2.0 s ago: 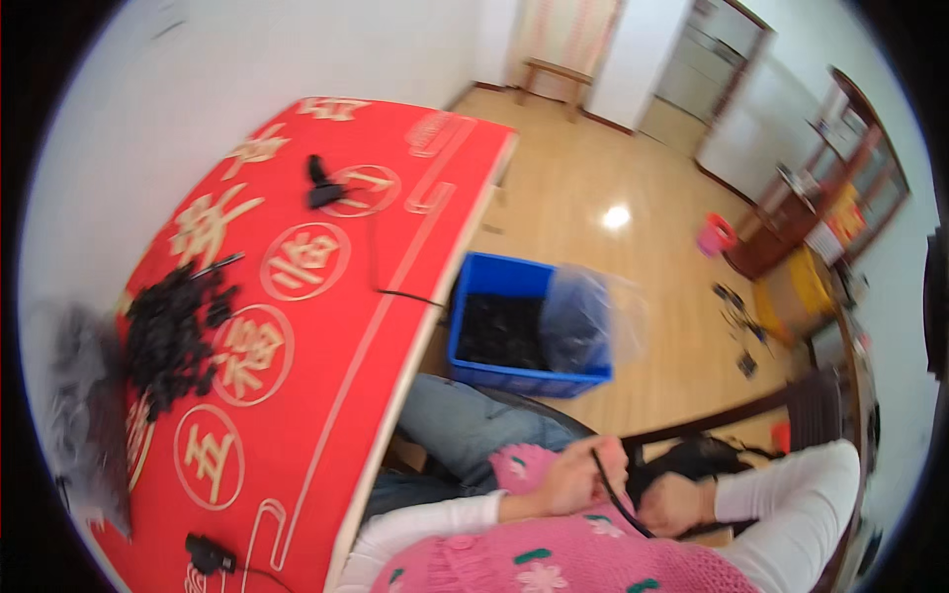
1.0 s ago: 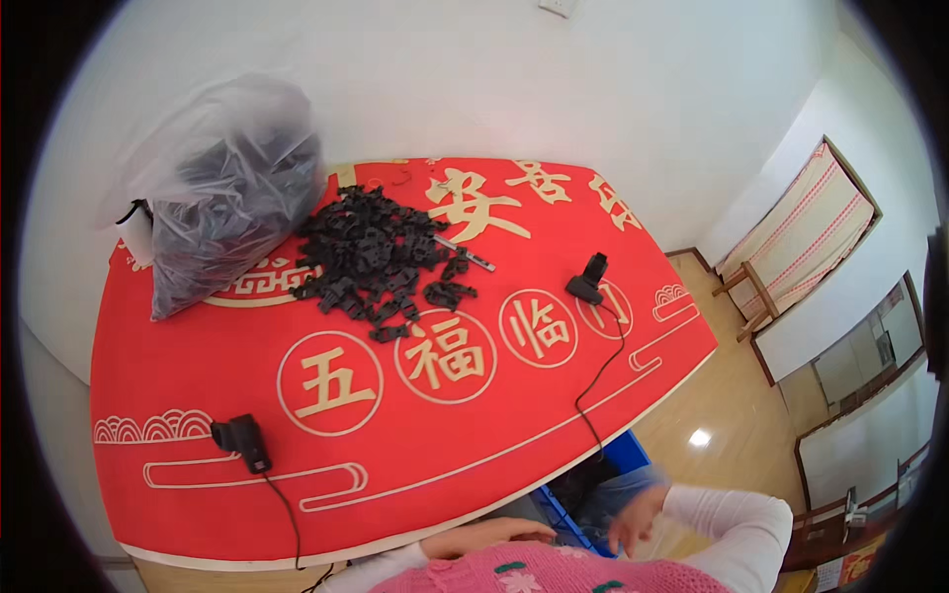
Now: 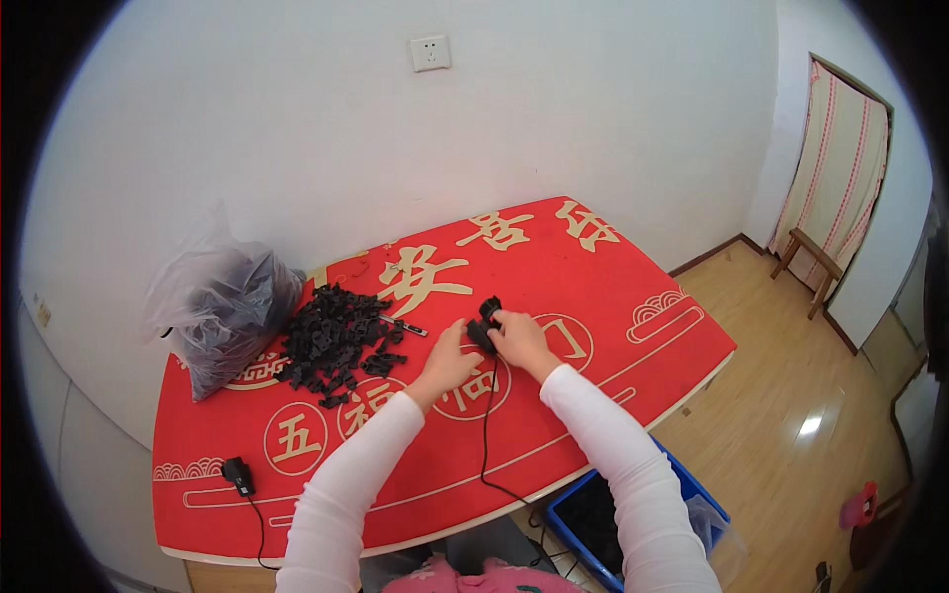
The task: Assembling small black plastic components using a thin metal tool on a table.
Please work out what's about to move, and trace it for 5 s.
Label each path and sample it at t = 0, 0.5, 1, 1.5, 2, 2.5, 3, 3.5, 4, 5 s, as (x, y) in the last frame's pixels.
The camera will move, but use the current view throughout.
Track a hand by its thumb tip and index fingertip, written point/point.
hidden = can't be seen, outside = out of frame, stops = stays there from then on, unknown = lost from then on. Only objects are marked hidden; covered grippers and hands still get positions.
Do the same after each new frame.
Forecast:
black wired wrist camera with strap: (483, 329) (462, 342) (357, 408) (362, 438) (363, 464) (362, 463) (367, 460) (362, 467) (362, 468) (374, 476)
left hand: (484, 357)/(466, 323) (475, 369)/(462, 332) (377, 424)/(358, 391) (379, 443)/(358, 425) (373, 490)/(366, 480) (379, 496)/(374, 482) (382, 497)/(375, 485) (371, 499)/(357, 490) (362, 492)/(355, 483) (373, 487)/(373, 491)
right hand: (491, 332)/(492, 321) (479, 345)/(467, 329) (370, 391)/(371, 384) (366, 422)/(370, 417) (371, 485)/(362, 466) (371, 486)/(374, 465) (381, 492)/(390, 480) (394, 472)/(408, 463) (385, 463)/(402, 461) (378, 486)/(355, 469)

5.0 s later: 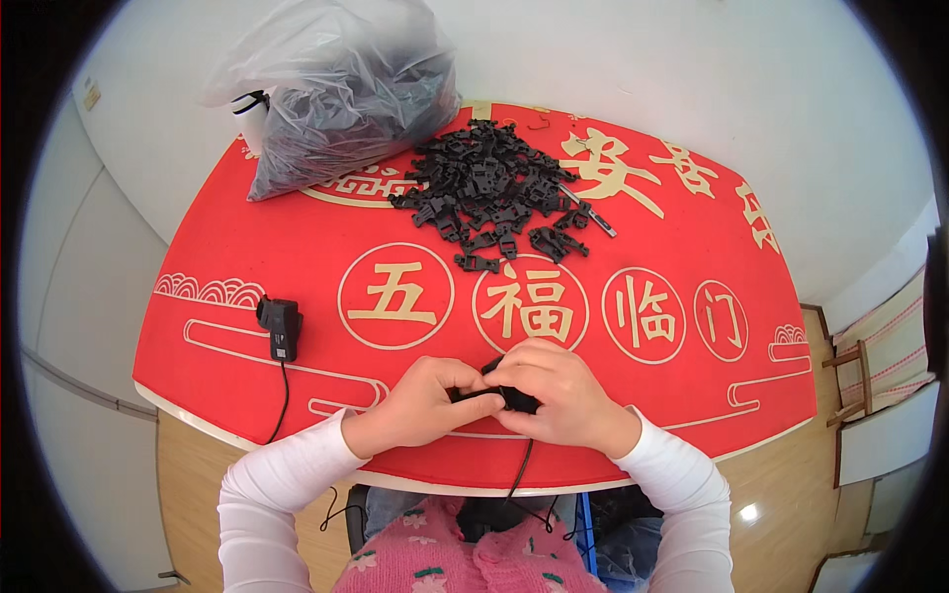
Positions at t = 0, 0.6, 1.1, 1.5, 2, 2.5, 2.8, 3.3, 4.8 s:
black wired wrist camera with strap: (501, 390) (503, 393) (495, 396) (505, 389) (505, 395) (497, 406) (497, 415) (503, 421) (475, 424)
left hand: (489, 403)/(483, 406) (482, 397)/(475, 399) (474, 402)/(472, 404) (474, 393)/(483, 399) (493, 410)/(490, 404) (500, 418)/(502, 394) (507, 439)/(507, 402) (502, 444)/(504, 416) (462, 380)/(495, 362)
right hand: (501, 405)/(489, 377) (500, 411)/(499, 386) (500, 411)/(497, 389) (504, 410)/(519, 372) (515, 425)/(515, 401) (503, 433)/(507, 399) (514, 440)/(524, 407) (516, 448)/(533, 421) (501, 427)/(479, 395)

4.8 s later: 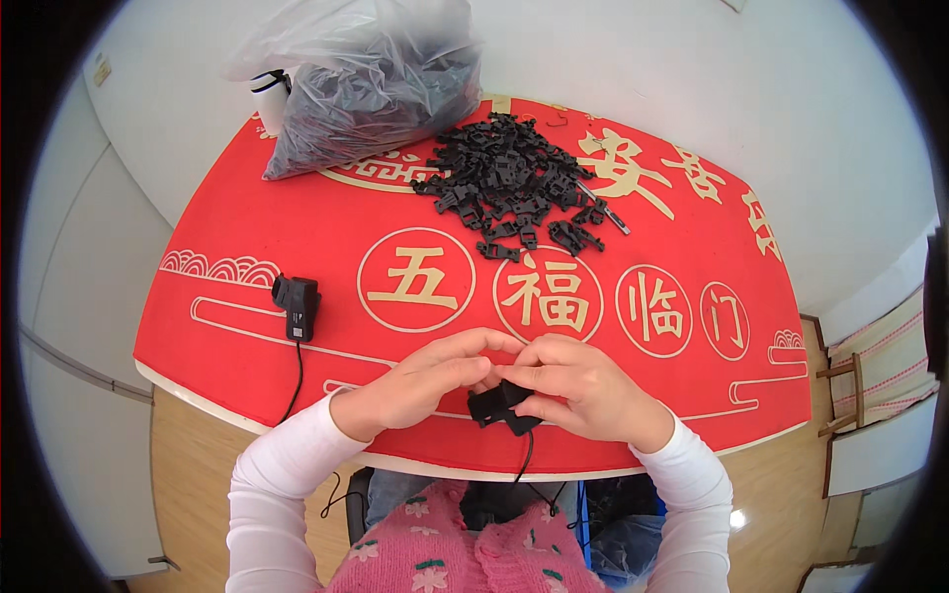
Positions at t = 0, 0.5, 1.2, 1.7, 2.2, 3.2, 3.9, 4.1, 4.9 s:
black wired wrist camera with strap: (504, 405) (505, 411) (570, 358) (543, 354) (562, 346) (604, 349) (604, 349) (596, 338) (646, 344)
left hand: (487, 362)/(516, 347) (507, 397)/(524, 350) (557, 385)/(543, 329) (528, 341)/(520, 323) (549, 341)/(532, 328) (625, 332)/(627, 301) (646, 305)/(632, 273) (596, 350)/(578, 295) (617, 359)/(609, 334)
right hand: (521, 411)/(502, 378) (515, 408)/(493, 371) (559, 305)/(563, 308) (572, 300)/(584, 290) (583, 295)/(589, 293) (623, 228)/(624, 220) (660, 291)/(650, 306) (602, 332)/(598, 330) (631, 282)/(635, 253)

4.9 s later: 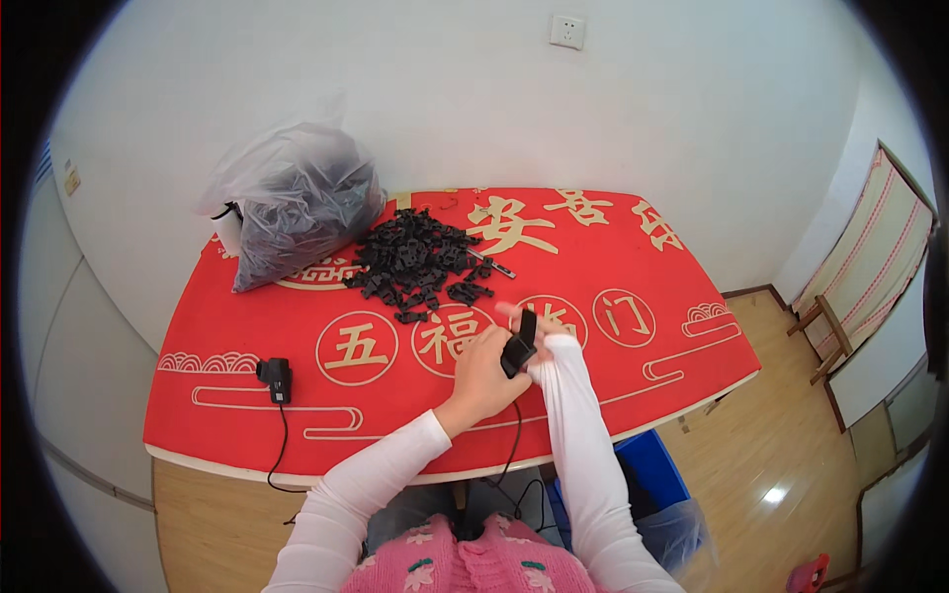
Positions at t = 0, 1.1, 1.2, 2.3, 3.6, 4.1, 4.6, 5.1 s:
black wired wrist camera with strap: (517, 347) (538, 404) (541, 404) (547, 432) (459, 427) (424, 461) (422, 441) (432, 409)
black wired wrist camera with strap: (276, 377) (276, 377) (276, 377) (276, 377) (270, 377) (296, 389) stops
left hand: (519, 371)/(504, 353) (531, 409)/(528, 392) (528, 408)/(522, 390) (547, 430)/(560, 440) (288, 394)/(268, 367) (309, 276)/(301, 267) (311, 278)/(312, 277) (269, 345)/(250, 358)
right hand: (522, 311)/(523, 289) (498, 269)/(492, 259) (520, 259)/(508, 255) (514, 258)/(503, 264) (357, 370)/(360, 371) (306, 379)/(305, 374) (314, 336)/(315, 353) (323, 329)/(336, 325)

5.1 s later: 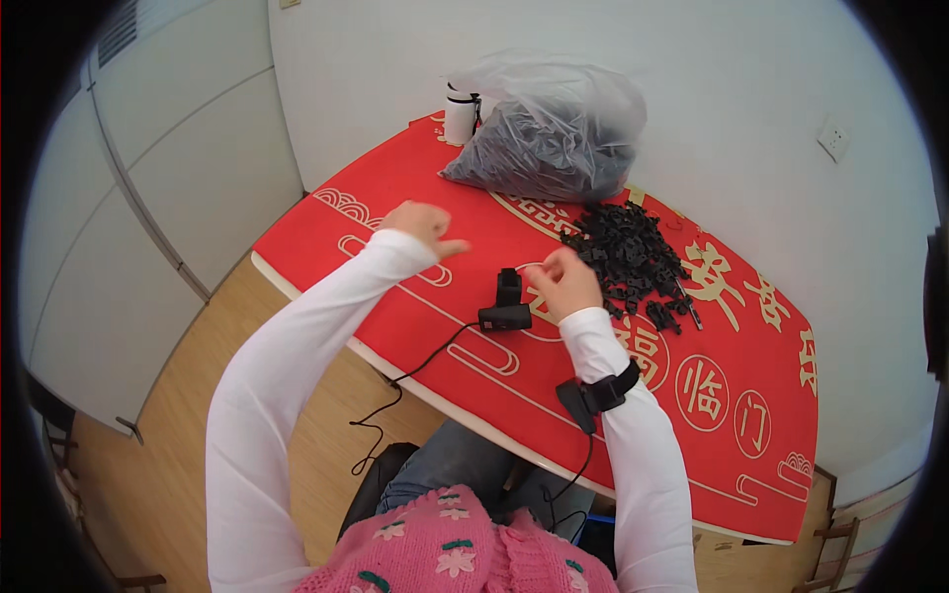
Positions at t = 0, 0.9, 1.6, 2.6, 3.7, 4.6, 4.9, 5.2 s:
black wired wrist camera with strap: (584, 400) (574, 423) (598, 464) (624, 546) (653, 548) (620, 544) (616, 542) (601, 547)
black wired wrist camera with strap: (506, 308) (536, 313) (571, 340) (527, 457) (548, 466) (556, 467) (558, 460) (562, 456)
left hand: (459, 245)/(430, 245) (516, 283)/(515, 278) (541, 321)/(541, 305) (481, 502)/(475, 481) (496, 470)/(493, 462) (520, 502)/(565, 432) (511, 509)/(564, 438) (529, 495)/(560, 428)
right hand: (521, 264)/(532, 267) (545, 279)/(531, 279) (542, 344)/(549, 319) (518, 506)/(523, 496) (542, 520)/(548, 509) (567, 505)/(584, 497) (593, 471)/(593, 478) (590, 449)/(586, 457)

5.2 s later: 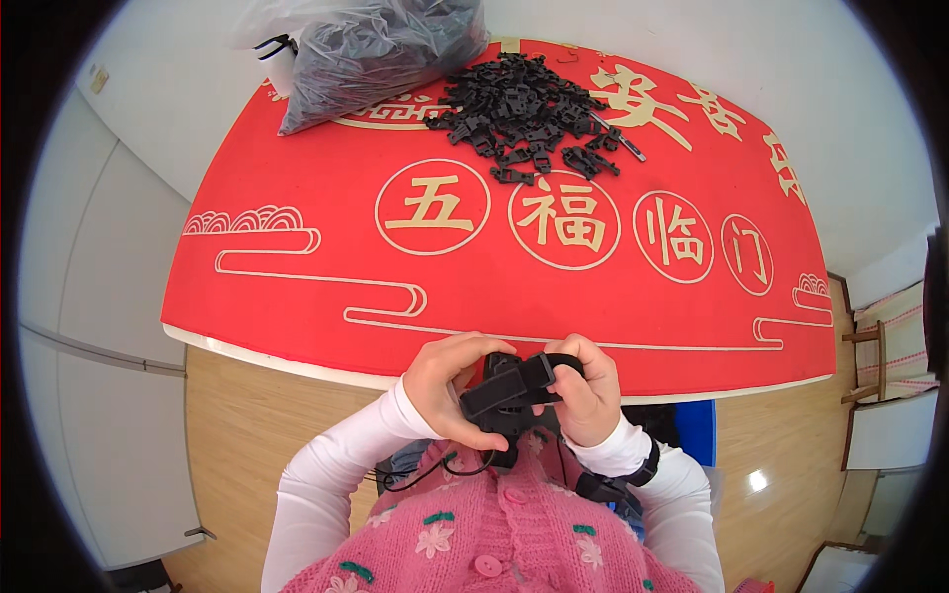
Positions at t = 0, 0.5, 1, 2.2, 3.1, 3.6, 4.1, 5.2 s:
black wired wrist camera with strap: (608, 486) (599, 488) (600, 477) (591, 474) (592, 483) (602, 477) (604, 478) (598, 483)
black wired wrist camera with strap: (507, 403) (510, 395) (512, 384) (506, 397) (505, 404) (504, 388) (498, 406) (494, 402)
left hand: (504, 445)/(508, 352) (506, 434)/(509, 350) (515, 417)/(502, 347) (495, 428)/(494, 393) (480, 415)/(482, 383) (498, 398)/(493, 364) (503, 411)/(499, 384) (471, 387)/(464, 387)
right hand: (552, 369)/(553, 378) (557, 353)/(555, 364) (559, 324)/(555, 336) (509, 422)/(538, 410) (544, 395)/(550, 400) (527, 392)/(538, 380) (510, 402)/(521, 401) (504, 406)/(506, 383)

